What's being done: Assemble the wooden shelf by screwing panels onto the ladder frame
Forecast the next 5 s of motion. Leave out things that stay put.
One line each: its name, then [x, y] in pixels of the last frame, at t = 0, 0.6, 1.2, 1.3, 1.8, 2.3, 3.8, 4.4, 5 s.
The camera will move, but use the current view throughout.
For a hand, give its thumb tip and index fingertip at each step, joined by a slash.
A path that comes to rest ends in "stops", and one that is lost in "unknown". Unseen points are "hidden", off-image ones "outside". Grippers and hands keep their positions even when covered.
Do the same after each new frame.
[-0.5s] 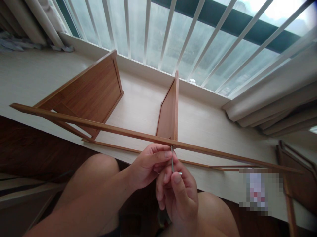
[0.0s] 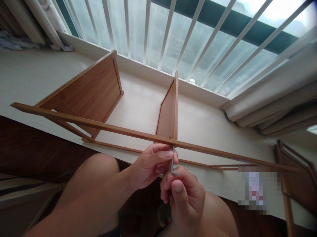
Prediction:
silver hex key: [173, 163] [173, 161] [173, 160] [173, 160] [173, 161] [174, 159] [175, 157] [176, 157] [179, 159]
right hand: [176, 183]/[167, 191] [172, 174]/[166, 183] [175, 171]/[169, 191] [174, 170]/[169, 192] [165, 171]/[167, 186] [170, 171]/[164, 179] [177, 168]/[176, 193] [175, 169]/[174, 193] [179, 173]/[172, 187]

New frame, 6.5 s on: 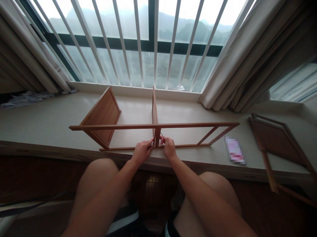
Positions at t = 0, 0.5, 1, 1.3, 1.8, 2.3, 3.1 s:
silver hex key: [162, 136] hidden hidden hidden hidden [166, 141] [163, 149]
left hand: [151, 148]/[155, 139] [151, 146]/[156, 137] [151, 143]/[156, 138] [150, 144]/[156, 138] [150, 146]/[154, 140] [138, 152]/[142, 147] [103, 197]/[110, 181]
right hand: [166, 137]/[163, 144] [163, 136]/[160, 143] [161, 134]/[158, 140] [162, 132]/[157, 138] [163, 134]/[158, 139] [170, 144]/[166, 148] [168, 149]/[166, 151]

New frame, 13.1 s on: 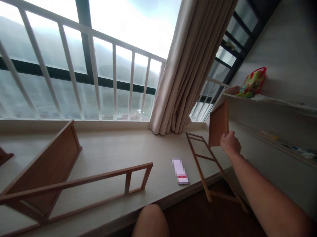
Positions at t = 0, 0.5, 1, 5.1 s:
small wooden shelf panel: [219, 124] [167, 110] hidden [117, 163]
right hand: [225, 134]/[229, 134] [177, 109]/[179, 110] unknown

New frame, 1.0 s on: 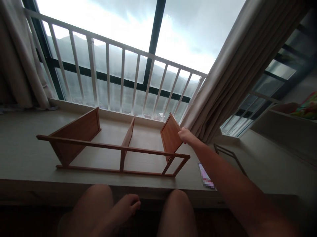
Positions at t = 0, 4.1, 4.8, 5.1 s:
small wooden shelf panel: hidden [163, 148] [167, 147] [171, 146]
small metal screw: hidden hidden [160, 139] [167, 140]

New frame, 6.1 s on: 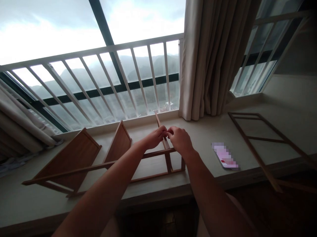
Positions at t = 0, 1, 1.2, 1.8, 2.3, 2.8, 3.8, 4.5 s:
small metal screw: [167, 133] [172, 153] [174, 159] [167, 154] [169, 153] stops
left hand: [166, 132]/[165, 136] [174, 140]/[172, 143] stops
right hand: [167, 133]/[168, 133] [182, 155]/[183, 150] [174, 161]/[174, 160] [170, 157]/[167, 155] [173, 157]/[169, 154] [172, 155]/[172, 153] [173, 153]/[172, 157] [171, 155]/[173, 157]

